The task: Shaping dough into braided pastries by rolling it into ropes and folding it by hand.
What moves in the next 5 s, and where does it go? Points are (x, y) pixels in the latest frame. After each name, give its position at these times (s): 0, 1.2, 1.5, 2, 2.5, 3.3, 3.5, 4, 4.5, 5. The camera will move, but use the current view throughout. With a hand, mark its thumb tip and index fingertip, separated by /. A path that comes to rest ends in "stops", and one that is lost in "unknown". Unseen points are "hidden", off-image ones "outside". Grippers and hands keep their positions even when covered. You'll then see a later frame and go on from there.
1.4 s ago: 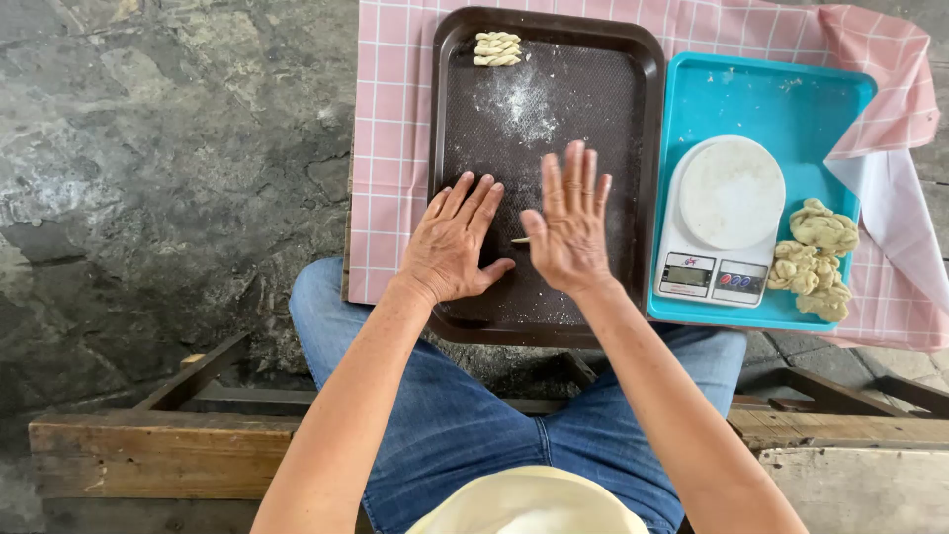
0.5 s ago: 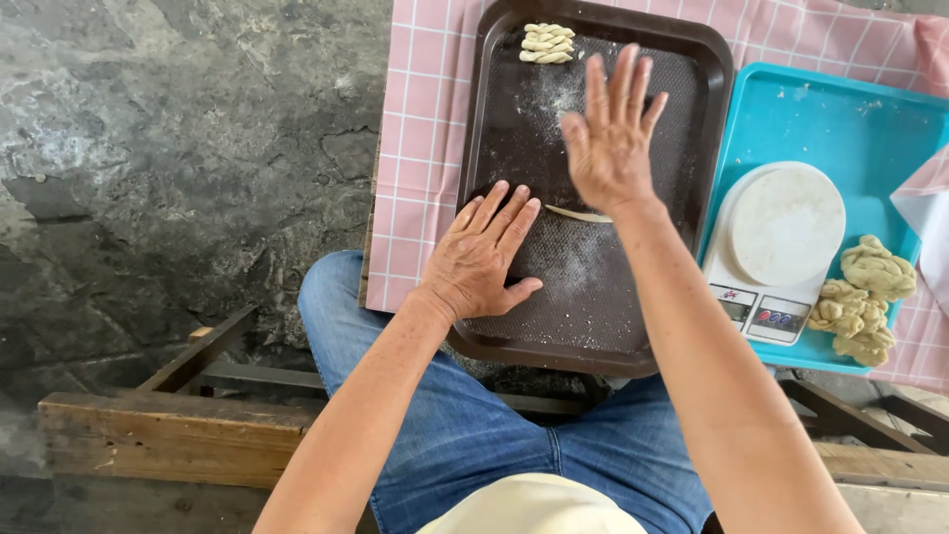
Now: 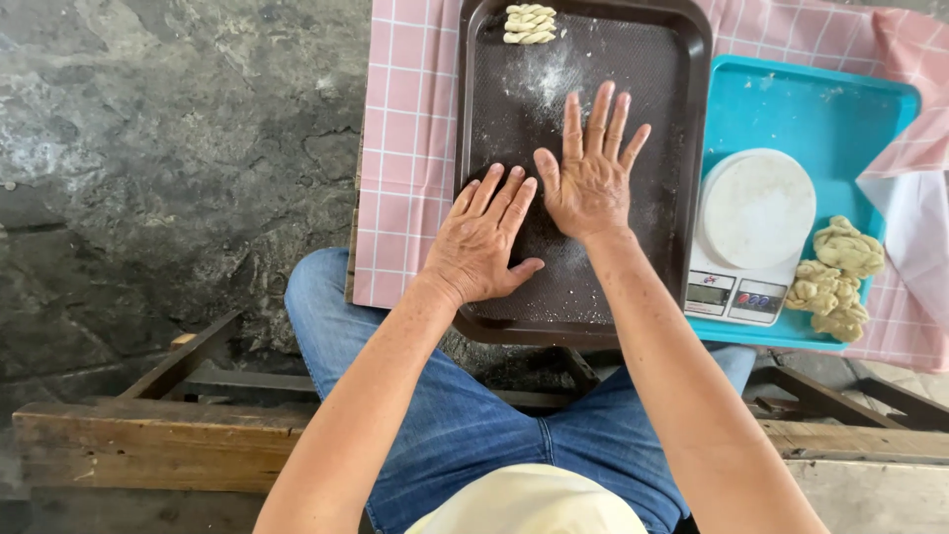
thin pale dough rope: hidden hidden (544, 187) hidden hidden (547, 191) (546, 195) (542, 206) (577, 208) (590, 214)
left hand: (543, 263)/(530, 182) (522, 282)/(520, 190) (529, 273)/(522, 190) (525, 282)/(519, 192) stops
right hand: (539, 148)/(575, 92) (528, 215)/(556, 155) (538, 149)/(568, 90) (539, 157)/(569, 95) (537, 161)/(569, 98) (547, 159)/(581, 97) (534, 201)/(564, 140) (541, 182)/(569, 119) (598, 157)/(626, 91) (621, 172)/(649, 125)

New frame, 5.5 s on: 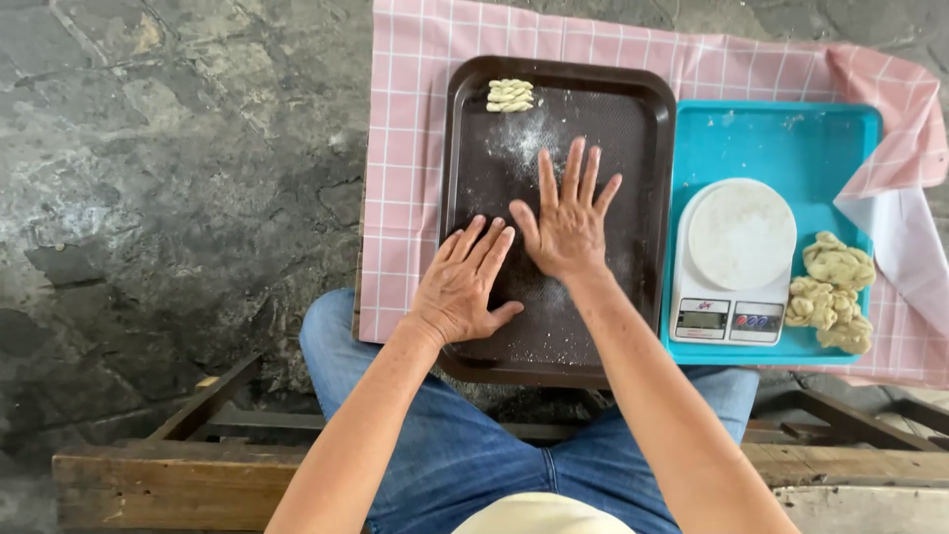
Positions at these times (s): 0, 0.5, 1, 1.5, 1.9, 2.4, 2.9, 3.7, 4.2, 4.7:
thin pale dough rope: hidden hidden hidden hidden (594, 241) (603, 265) (560, 279) (559, 265) (558, 262) (579, 244)
left hand: (521, 312)/(508, 230) (520, 310)/(507, 229) (519, 312)/(507, 229) (519, 310)/(507, 226) (521, 311)/(507, 225) (581, 305)/(584, 257) (529, 256)/(555, 250) (518, 258)/(520, 248) (601, 273)/(598, 222) (610, 246)/(612, 194)
right hand: (513, 204)/(546, 148) (514, 205)/(546, 150) (516, 205)/(544, 146) (519, 223)/(545, 167) (636, 182)/(635, 134) (648, 205)/(608, 175) (589, 282)/(588, 273) (617, 292)/(603, 277) (623, 271)/(627, 237) (627, 274)/(631, 234)

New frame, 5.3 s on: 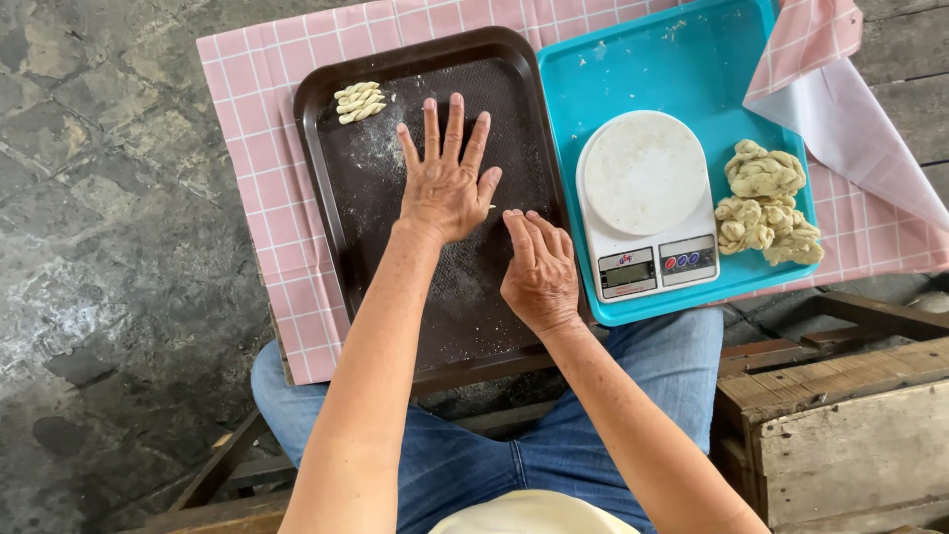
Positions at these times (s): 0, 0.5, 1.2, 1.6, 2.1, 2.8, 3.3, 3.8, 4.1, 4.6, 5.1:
thin pale dough rope: (488, 206) (475, 242) (458, 293) (458, 297) (453, 264) (442, 207) (453, 268) (440, 276) (439, 275) (416, 256) (406, 248)
left hand: (498, 171)/(487, 114) (511, 220)/(498, 160) (514, 326)/(503, 266) (492, 328)/(479, 278) (506, 262)/(492, 213) (493, 191)/(465, 138) (423, 278)/(417, 236) (414, 285)/(405, 271) (394, 294)/(395, 261) (386, 295)/(386, 255) (381, 292)/(378, 248)
right hand: (523, 248)/(509, 213) (527, 252)/(508, 216) (531, 248)/(516, 218) (529, 248)/(512, 221) (529, 251)/(514, 217) (531, 252)/(510, 212) (481, 273)/(474, 239) (457, 312)/(451, 276) (421, 316)/(428, 257) (408, 279)/(416, 217) (392, 247)/(402, 191)

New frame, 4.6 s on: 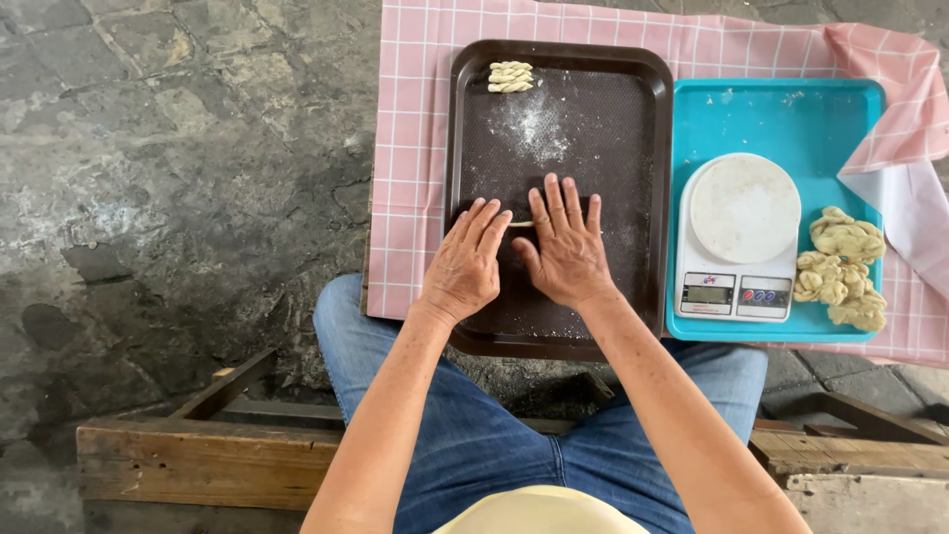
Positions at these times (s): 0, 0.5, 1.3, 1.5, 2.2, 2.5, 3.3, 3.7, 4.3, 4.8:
thin pale dough rope: (528, 224) (523, 213) (550, 246) (550, 243) (554, 200) (548, 224) (554, 229) (560, 192) (548, 261) (554, 245)
left hand: (490, 251)/(507, 213) (487, 247)/(505, 203) (541, 312)/(544, 259) (541, 302)/(542, 248) (544, 224)/(547, 168) (538, 274)/(530, 221) (536, 279)/(546, 227) (549, 203)/(555, 153) (534, 328)/(533, 278) (543, 287)/(552, 237)
right hand: (513, 243)/(533, 191) (511, 209)/(528, 164) (550, 301)/(563, 253) (549, 294)/(564, 245) (550, 221)/(568, 171) (546, 270)/(565, 222) (545, 279)/(559, 234) (559, 201)/(577, 154) (549, 330)/(565, 281) (550, 276)/(563, 232)

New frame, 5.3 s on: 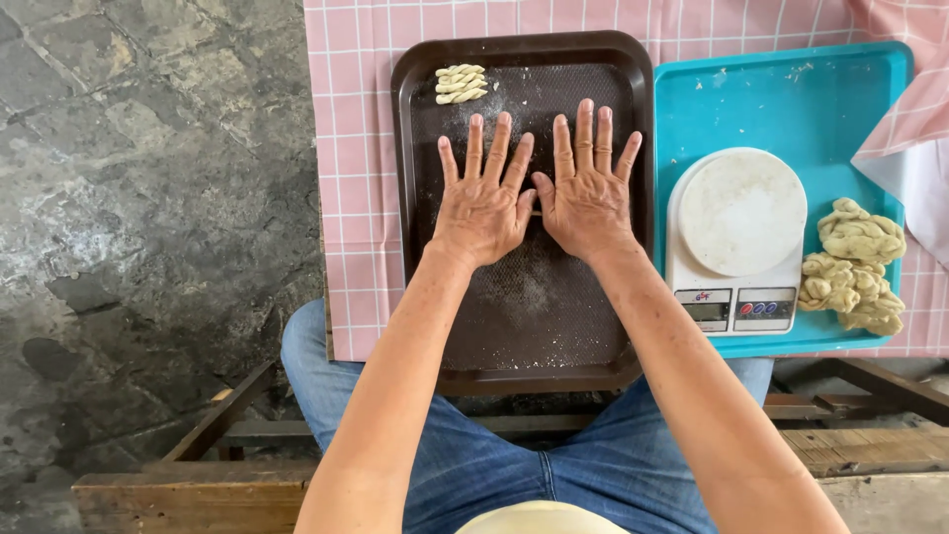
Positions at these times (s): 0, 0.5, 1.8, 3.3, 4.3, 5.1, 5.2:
thin pale dough rope: (535, 212) (530, 281) (530, 209) (565, 357) (552, 382) (550, 404) (553, 410)
left hand: (530, 193)/(529, 136) (515, 333)/(522, 277) (531, 187)/(527, 124) (564, 368)/(570, 362) (522, 385)/(531, 346) (553, 400)/(547, 375) (554, 407)/(546, 383)
right hand: (535, 175)/(562, 116) (527, 315)/(544, 256) (530, 167)/(555, 106) (563, 354)/(541, 349) (564, 398)/(557, 390) (577, 430)/(574, 437) (578, 429)/(575, 437)

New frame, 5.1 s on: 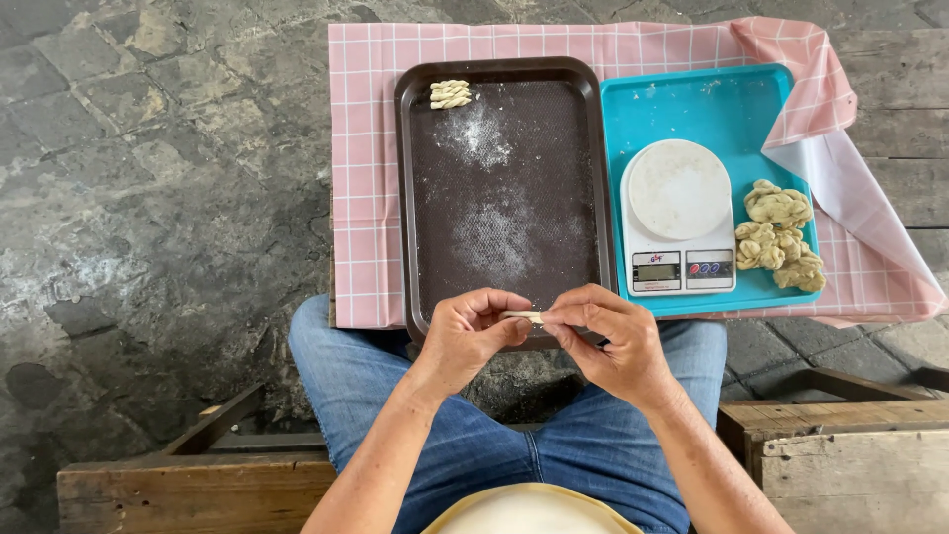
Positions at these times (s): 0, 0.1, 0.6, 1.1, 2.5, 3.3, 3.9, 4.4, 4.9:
thin pale dough rope: (526, 316) (529, 320) (531, 332) (529, 339) stops
left hand: (531, 324)/(525, 306) (531, 329)/(525, 313) (538, 341)/(538, 319) (532, 352)/(518, 339) (532, 351)/(531, 322) (528, 349)/(524, 326) (514, 352)/(516, 335) (521, 360)/(522, 333) (515, 350)/(514, 337)
right hand: (547, 320)/(545, 323) (548, 320)/(546, 324) (553, 328)/(551, 336) (551, 329)/(549, 332) (555, 340)/(553, 337) (555, 342)/(555, 339) (551, 348)/(550, 341) stops

